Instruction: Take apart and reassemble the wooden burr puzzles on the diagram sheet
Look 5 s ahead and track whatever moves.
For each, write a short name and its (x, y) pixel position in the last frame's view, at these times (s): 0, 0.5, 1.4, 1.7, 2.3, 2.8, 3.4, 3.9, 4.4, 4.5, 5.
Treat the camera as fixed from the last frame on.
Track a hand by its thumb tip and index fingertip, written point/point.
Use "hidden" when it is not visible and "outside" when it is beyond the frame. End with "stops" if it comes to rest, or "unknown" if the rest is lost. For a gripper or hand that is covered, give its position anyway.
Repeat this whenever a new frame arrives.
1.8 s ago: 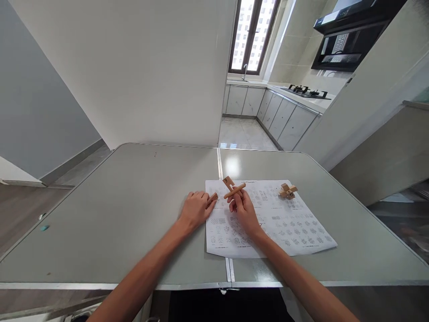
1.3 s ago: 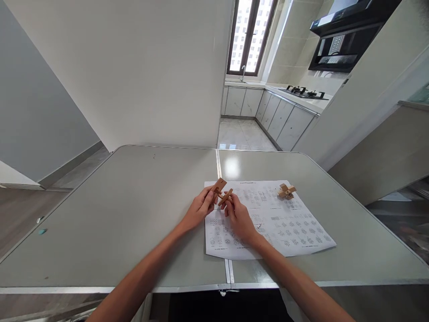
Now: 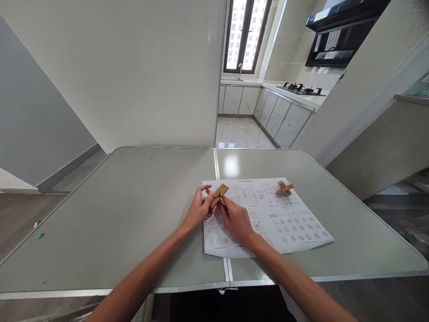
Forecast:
three-slat wooden cross puzzle: (219, 195) (219, 197) (221, 196) (218, 198) (217, 198) (215, 193) (236, 181) (275, 182) stops
left hand: (215, 192)/(214, 189) (217, 195)/(213, 189) (215, 200)/(203, 185) (225, 213)/(217, 185) (224, 210)/(219, 188) (219, 201)/(216, 187) (209, 187)/(209, 182) (219, 196)/(216, 193) (219, 198)/(218, 197) stops
right hand: (222, 206)/(217, 199) (223, 206)/(223, 211) (225, 202)/(226, 211) (221, 206)/(226, 216) (220, 205)/(223, 215) (224, 200)/(222, 210) (242, 186)/(237, 192) (267, 181)/(266, 184) (245, 186)/(244, 191) (234, 193)/(233, 199) (224, 204)/(223, 208)

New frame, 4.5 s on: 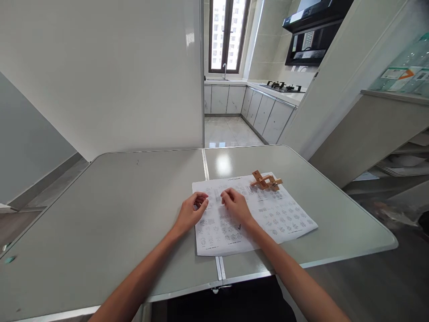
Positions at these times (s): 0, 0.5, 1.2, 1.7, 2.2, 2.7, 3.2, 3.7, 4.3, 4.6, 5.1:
three-slat wooden cross puzzle: (260, 181) (260, 181) (260, 181) (260, 181) (260, 181) (260, 181) (260, 181) (260, 181) (262, 181) (260, 181) (251, 176)
right hand: (223, 193)/(223, 199) (214, 205)/(214, 209) (215, 205)/(214, 209) (215, 205)/(214, 210) (215, 205)/(214, 210) (215, 205)/(213, 210) (214, 205)/(214, 210) (229, 187)/(227, 191) (271, 181)/(264, 184) (266, 182)/(264, 185) (249, 180)/(249, 184)

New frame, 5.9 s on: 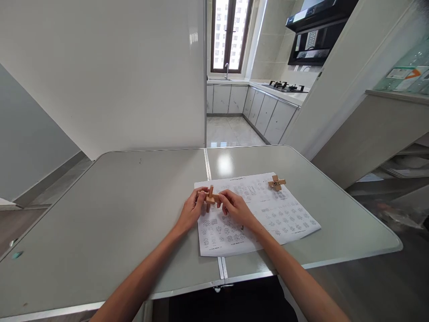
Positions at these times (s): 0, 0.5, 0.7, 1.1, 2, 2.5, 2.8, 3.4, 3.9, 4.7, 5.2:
left hand: (205, 192)/(210, 191) (212, 198)/(212, 196) (213, 199)/(212, 195) (220, 210)/(214, 192) (215, 201)/(214, 194) (212, 199)/(212, 195) (212, 199)/(212, 197) (214, 201)/(212, 192) (214, 200)/(214, 196) (218, 210)/(212, 191) (218, 209)/(210, 190)

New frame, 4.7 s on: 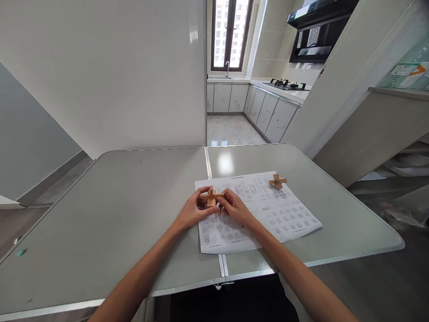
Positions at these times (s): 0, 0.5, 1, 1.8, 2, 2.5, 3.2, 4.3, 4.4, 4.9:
left hand: (218, 208)/(212, 189) (218, 207)/(211, 188) (218, 209)/(210, 186) (219, 206)/(217, 195) (218, 204)/(217, 194) (219, 208)/(216, 191) (218, 209)/(217, 188) (215, 207)/(210, 185) (213, 205)/(211, 187) (211, 205)/(207, 182)
right hand: (218, 197)/(223, 202) (218, 198)/(221, 203) (218, 199)/(219, 204) (224, 192)/(220, 197) (223, 193)/(220, 198) (223, 195)/(220, 199) (216, 201)/(217, 209) (208, 211)/(215, 222) (209, 210)/(214, 220) (209, 210)/(217, 219)

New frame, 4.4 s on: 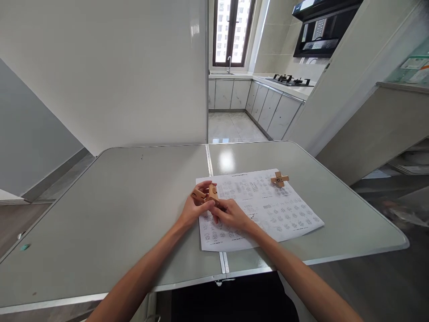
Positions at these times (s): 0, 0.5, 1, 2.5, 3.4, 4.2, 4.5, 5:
notched wooden slat: hidden hidden (196, 177) (204, 187) (204, 186) (196, 178) (195, 192) (200, 200)
slotted wooden slat: hidden hidden hidden hidden hidden (225, 191) (221, 192) (216, 189)
left hand: (214, 203)/(212, 184) (211, 203)/(208, 180) (193, 182)/(188, 173) (204, 186)/(205, 196) (203, 185)/(202, 193) (190, 179)/(188, 188) (188, 179)/(189, 189) (194, 186)/(193, 191)
right hand: (209, 208)/(215, 218) (210, 208)/(217, 217) (211, 207)/(220, 216) (215, 200)/(215, 207) (220, 195)/(217, 191) (226, 189)/(222, 187) (223, 189)/(223, 188) (220, 194)/(219, 188)

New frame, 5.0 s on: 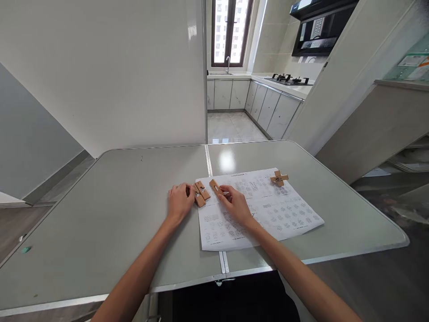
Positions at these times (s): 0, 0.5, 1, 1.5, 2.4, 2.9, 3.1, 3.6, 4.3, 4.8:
light wooden burr puzzle: (280, 179) (280, 179) (278, 178) (247, 172) (210, 199) (209, 198) (209, 198) stops
left hand: (193, 186)/(193, 192) (195, 188)/(193, 191) (197, 187)/(192, 188) (202, 189)/(200, 190) (213, 211)/(217, 190) (215, 210)/(214, 190) (216, 209)/(213, 188) (218, 207)/(211, 192) (219, 209)/(209, 195) (218, 204)/(210, 187)
right hand: (219, 194)/(218, 189) (238, 179)/(237, 182) (281, 173)/(276, 178) (243, 179)/(246, 190) (219, 206)/(221, 219) (217, 203)/(219, 213) (216, 203)/(218, 211) (215, 203)/(219, 208) (216, 202)/(217, 205) (214, 203)/(210, 192)

